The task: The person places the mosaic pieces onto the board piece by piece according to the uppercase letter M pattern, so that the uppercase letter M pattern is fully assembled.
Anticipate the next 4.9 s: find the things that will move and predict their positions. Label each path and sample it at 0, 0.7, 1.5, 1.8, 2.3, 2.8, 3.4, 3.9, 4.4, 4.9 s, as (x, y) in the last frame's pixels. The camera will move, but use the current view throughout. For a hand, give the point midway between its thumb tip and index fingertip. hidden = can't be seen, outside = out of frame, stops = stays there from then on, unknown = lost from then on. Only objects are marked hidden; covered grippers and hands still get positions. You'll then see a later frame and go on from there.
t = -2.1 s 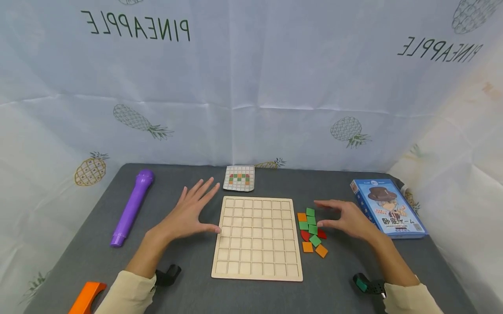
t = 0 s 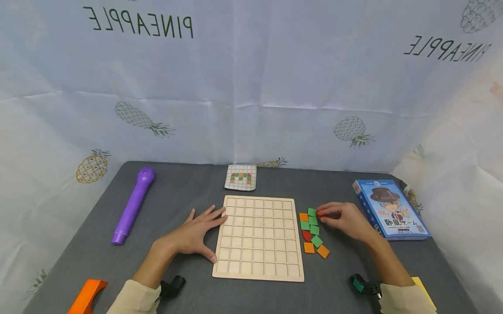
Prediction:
red quarter-circle tile: (321, 214) (310, 215) (283, 211) (272, 212) (253, 218) (242, 222) stops
right hand: (321, 219) (307, 219) (283, 215) (271, 215) (250, 222) (239, 226) stops

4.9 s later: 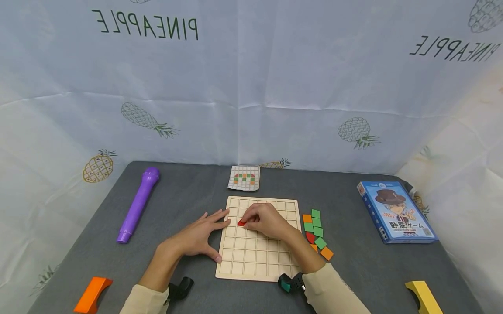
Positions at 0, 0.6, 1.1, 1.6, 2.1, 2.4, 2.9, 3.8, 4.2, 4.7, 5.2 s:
green square tile: (315, 214) (315, 214) (315, 214) (315, 214) (315, 214) (315, 214) (316, 217) (317, 219) (316, 215) (310, 212) (293, 210)
right hand: (241, 227) (248, 225) (270, 217) (301, 213) (312, 216) (316, 218) (316, 219) (316, 221) (315, 223) (309, 217) (294, 214)

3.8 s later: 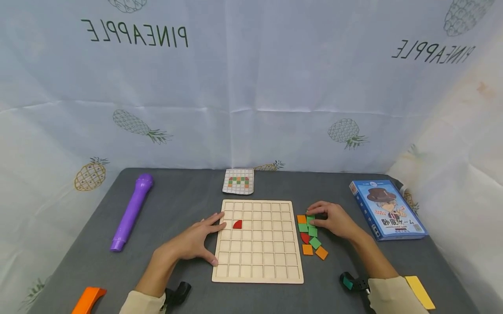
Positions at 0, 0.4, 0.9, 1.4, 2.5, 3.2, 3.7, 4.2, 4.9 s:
green square tile: (310, 219) (310, 214) (303, 213) (287, 211) (250, 225) stops
right hand: (310, 221) (309, 223) (303, 217) (288, 214) (250, 230) (245, 230) stops

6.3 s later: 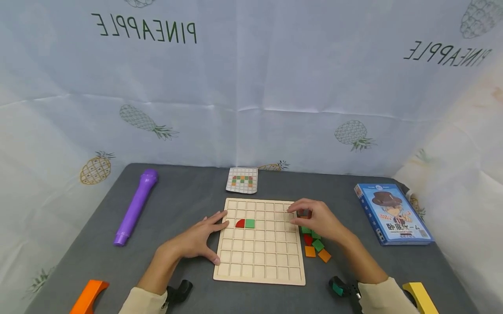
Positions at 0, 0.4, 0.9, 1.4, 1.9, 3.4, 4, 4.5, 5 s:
orange square tile: (305, 220) (305, 220) (305, 220) (305, 220) (305, 221) (305, 220) (304, 216) (291, 216) (275, 219)
right hand: (290, 219) (306, 220) (305, 223) (305, 225) (305, 225) (304, 223) (303, 218) (290, 219) (274, 223)

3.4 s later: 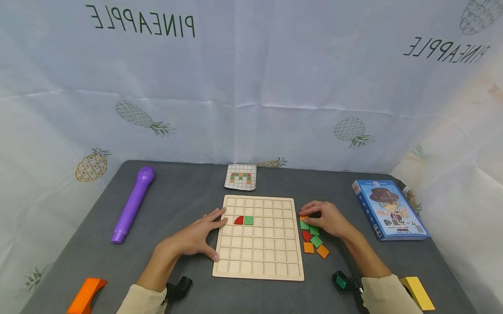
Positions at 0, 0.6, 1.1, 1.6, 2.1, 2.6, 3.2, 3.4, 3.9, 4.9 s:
orange square tile: (303, 217) (303, 213) (290, 213) (274, 216) (262, 221) stops
right hand: (303, 220) (301, 215) (289, 216) (273, 220) (261, 224) (258, 225) (257, 225) (257, 226) (257, 226) (262, 222)

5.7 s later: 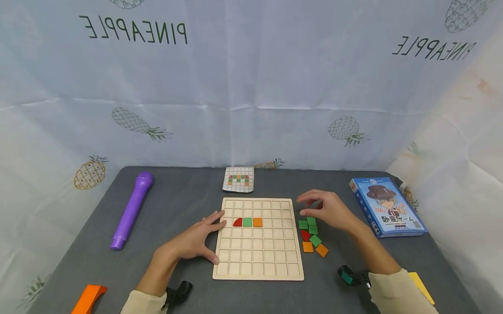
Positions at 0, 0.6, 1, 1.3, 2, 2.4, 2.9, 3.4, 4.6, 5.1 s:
green square tile: (311, 221) (311, 221) (311, 221) (311, 221) (311, 223) (312, 223) (313, 222) (314, 219) (284, 214) (272, 220)
right hand: (300, 209) (310, 216) (311, 220) (311, 223) (310, 226) (310, 226) (311, 225) (313, 222) (284, 217) (270, 223)

